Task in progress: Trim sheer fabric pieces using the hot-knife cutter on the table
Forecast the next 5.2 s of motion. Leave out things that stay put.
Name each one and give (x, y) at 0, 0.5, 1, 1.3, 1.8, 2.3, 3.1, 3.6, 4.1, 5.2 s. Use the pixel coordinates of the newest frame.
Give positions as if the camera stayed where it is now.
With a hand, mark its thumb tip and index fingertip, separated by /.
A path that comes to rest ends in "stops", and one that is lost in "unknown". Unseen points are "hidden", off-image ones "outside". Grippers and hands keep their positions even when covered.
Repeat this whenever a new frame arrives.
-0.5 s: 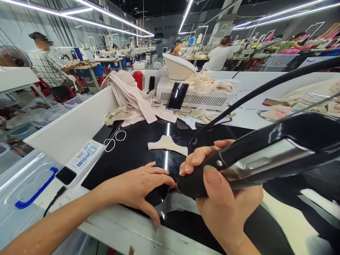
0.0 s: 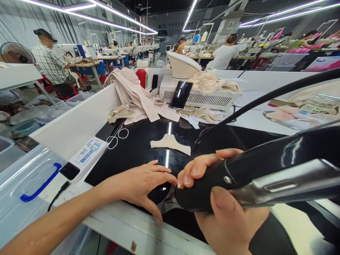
black hot-knife cutter: (266, 176) (285, 169) outside (327, 164) (301, 163) (304, 172) (317, 196) outside outside outside
sheer Y-shaped fabric piece: (169, 203) (173, 198) (172, 188) (172, 190) (171, 190) (172, 193) (173, 191) (180, 197) (180, 202) (183, 198)
left hand: (165, 224)/(182, 188) (165, 220)/(172, 195) (159, 164)/(166, 168) (178, 220)/(184, 190) (176, 228)/(186, 190) (176, 223)/(185, 191) (175, 225)/(184, 191) (170, 204)/(173, 206) (178, 215)/(186, 209) (173, 213)/(185, 207)
right hand: (209, 178)/(219, 154) (221, 175)/(232, 151) (261, 164)/(279, 149) (241, 165)/(256, 149) (227, 163)/(246, 151) (228, 174)/(240, 158) (235, 193)/(244, 170) (273, 176)/(292, 160) (252, 184)/(263, 161) (249, 181)/(268, 163)

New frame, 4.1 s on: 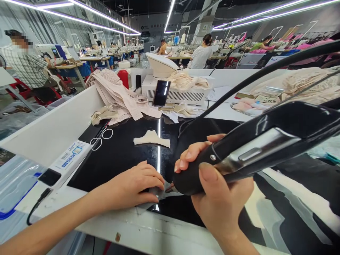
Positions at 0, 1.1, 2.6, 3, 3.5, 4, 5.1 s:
black hot-knife cutter: (252, 145) (258, 147) (289, 153) (293, 149) (300, 149) (298, 151) (320, 143)
sheer Y-shaped fabric piece: (163, 190) (165, 186) (168, 185) (176, 185) (177, 185) (179, 185) (161, 178)
left hand: (161, 201)/(167, 195) (156, 201)/(167, 193) (158, 207)/(165, 197) (167, 207)/(179, 189) (165, 204)/(178, 189) (165, 203)/(178, 189) (160, 165)/(158, 169)
right hand: (199, 158)/(211, 141) (201, 157)/(215, 142) (221, 153)/(236, 140) (228, 154)/(243, 140) (231, 150)/(248, 140) (232, 149)/(252, 140) (179, 171)/(171, 161)

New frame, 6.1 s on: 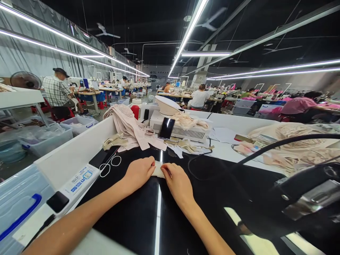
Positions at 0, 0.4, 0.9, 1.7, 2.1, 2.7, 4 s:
left hand: (154, 167)/(154, 167) (153, 172)/(151, 168) (153, 171)/(152, 172) outside outside outside (207, 253)/(194, 245)
right hand: (159, 169)/(162, 167) (159, 171)/(161, 168) (158, 226)/(157, 225) outside outside outside outside/(221, 254)

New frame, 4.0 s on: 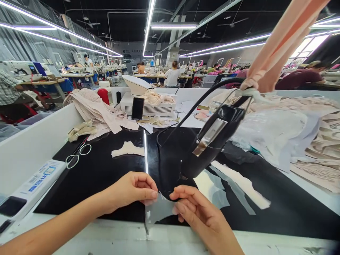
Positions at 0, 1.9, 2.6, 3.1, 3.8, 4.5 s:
sheer Y-shaped fabric piece: (159, 209) (143, 209) (137, 197) (134, 191) (142, 192) (146, 195)
narrow sheer fabric strip: (235, 189) (235, 189) (235, 189) (235, 189) (235, 189) (223, 176)
left hand: (162, 195)/(156, 194) (146, 201)/(145, 201) (139, 187)/(138, 187) (135, 180)/(135, 182) (136, 183)/(141, 184) (138, 190)/(144, 190)
right hand: (178, 199)/(173, 193) (174, 219)/(166, 201) (160, 198)/(159, 208) (158, 196)/(157, 205) (213, 206)/(209, 209) (224, 183)/(227, 183)

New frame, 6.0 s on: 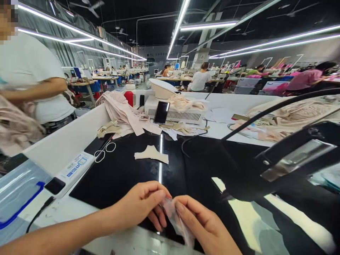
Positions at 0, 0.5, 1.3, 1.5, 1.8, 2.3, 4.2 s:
narrow sheer fabric strip: (175, 220) (169, 207) (165, 200) (165, 199) (164, 199) (164, 201) (160, 195)
left hand: (172, 189)/(170, 201) (171, 205)/(163, 196) (159, 193)/(149, 194) (156, 191)/(148, 193) (154, 189)/(148, 192) (155, 193)/(148, 195) (163, 198)/(158, 195)

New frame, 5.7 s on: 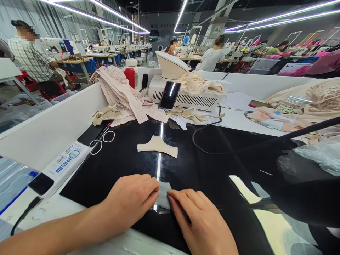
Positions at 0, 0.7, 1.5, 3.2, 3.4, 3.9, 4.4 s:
black hot-knife cutter: (313, 191) (313, 191) (313, 191) (336, 181) (304, 168) (263, 154) (268, 152)
sheer Y-shaped fabric piece: (164, 198) (163, 199) (167, 194) (176, 209) stops
narrow sheer fabric strip: (165, 191) (164, 190) (165, 187) (178, 205) stops
left hand: (155, 191)/(153, 196) (158, 188)/(155, 194) (171, 207)/(170, 200) (173, 219)/(169, 207) stops
right hand: (174, 198)/(167, 194) (173, 197)/(167, 196) (173, 198)/(167, 196) (310, 177)/(306, 138) (261, 173)/(252, 143) (220, 168)/(221, 143) (214, 163)/(220, 140)

